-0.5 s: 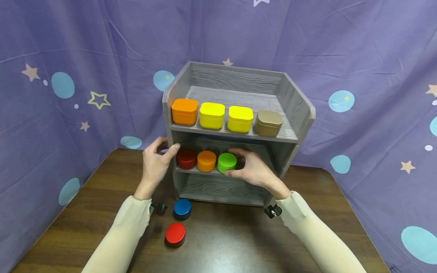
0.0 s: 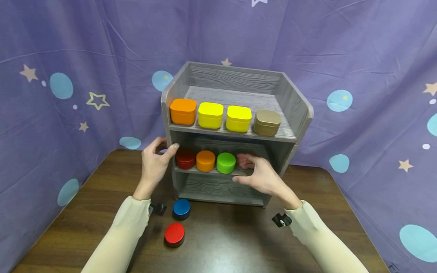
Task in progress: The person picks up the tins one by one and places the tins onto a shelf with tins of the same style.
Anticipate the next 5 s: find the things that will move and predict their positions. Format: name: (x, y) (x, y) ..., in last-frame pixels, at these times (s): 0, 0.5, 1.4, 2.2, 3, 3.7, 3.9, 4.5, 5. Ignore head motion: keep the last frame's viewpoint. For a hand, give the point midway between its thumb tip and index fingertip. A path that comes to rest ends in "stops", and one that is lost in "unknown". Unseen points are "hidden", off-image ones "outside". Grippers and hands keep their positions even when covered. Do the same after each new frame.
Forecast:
right hand: (231, 167) (234, 178) (208, 208) (190, 228) (180, 232) (174, 234) (172, 233) (167, 234) (167, 237)

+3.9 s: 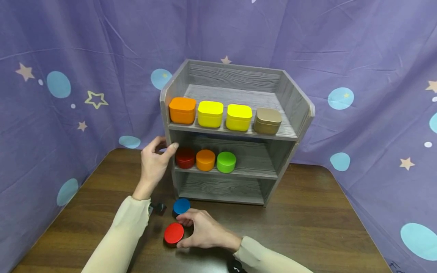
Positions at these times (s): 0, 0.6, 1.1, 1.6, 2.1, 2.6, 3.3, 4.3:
red round tin: (174, 234) (173, 235) (173, 236) (172, 236) (172, 236) (174, 232) (181, 226) (194, 211)
right hand: (172, 233) (167, 234) (167, 236) (167, 237) (167, 237) (168, 233) (175, 227) (188, 213)

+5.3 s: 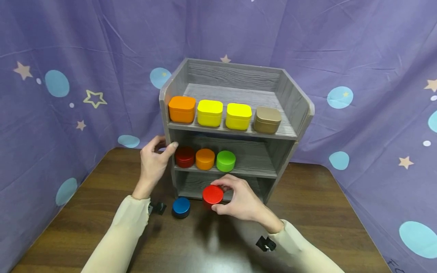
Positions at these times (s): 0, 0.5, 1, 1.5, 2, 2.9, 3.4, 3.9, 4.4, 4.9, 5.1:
red round tin: (212, 196) (226, 188) (235, 180) (240, 174) (244, 168) (248, 163) stops
right hand: (206, 196) (219, 188) (229, 179) (234, 173) (238, 168) (243, 164) (242, 163) (242, 162) (242, 161) (244, 160) (244, 158)

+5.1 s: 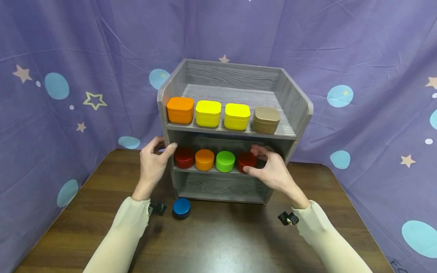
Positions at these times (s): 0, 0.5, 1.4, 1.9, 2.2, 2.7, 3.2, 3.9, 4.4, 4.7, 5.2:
right hand: (244, 158) (246, 157) (237, 170) (226, 180) (221, 184) (211, 191) (202, 196) (195, 201) (191, 206) (188, 209) (183, 210)

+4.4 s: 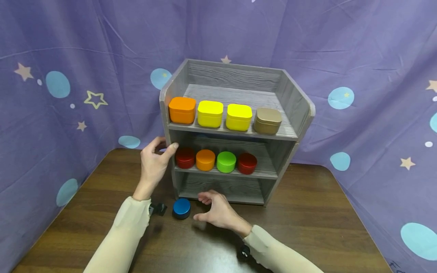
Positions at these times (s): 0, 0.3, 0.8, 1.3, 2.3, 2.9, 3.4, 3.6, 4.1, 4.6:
right hand: (191, 207) (189, 209) (183, 211) (181, 210) (176, 210) (175, 209) (175, 211) (175, 211) (179, 209) (186, 209)

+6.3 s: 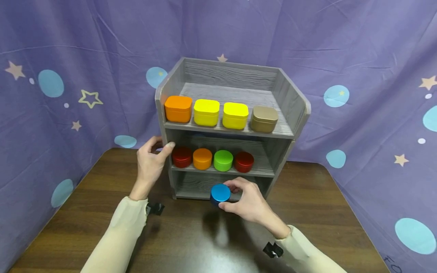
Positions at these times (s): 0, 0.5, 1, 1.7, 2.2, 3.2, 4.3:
blue round tin: (221, 195) (236, 187) (248, 181) (262, 173) (268, 169) (263, 167) (263, 163)
right hand: (216, 196) (232, 188) (245, 182) (259, 173) (264, 170) (260, 167) (259, 162)

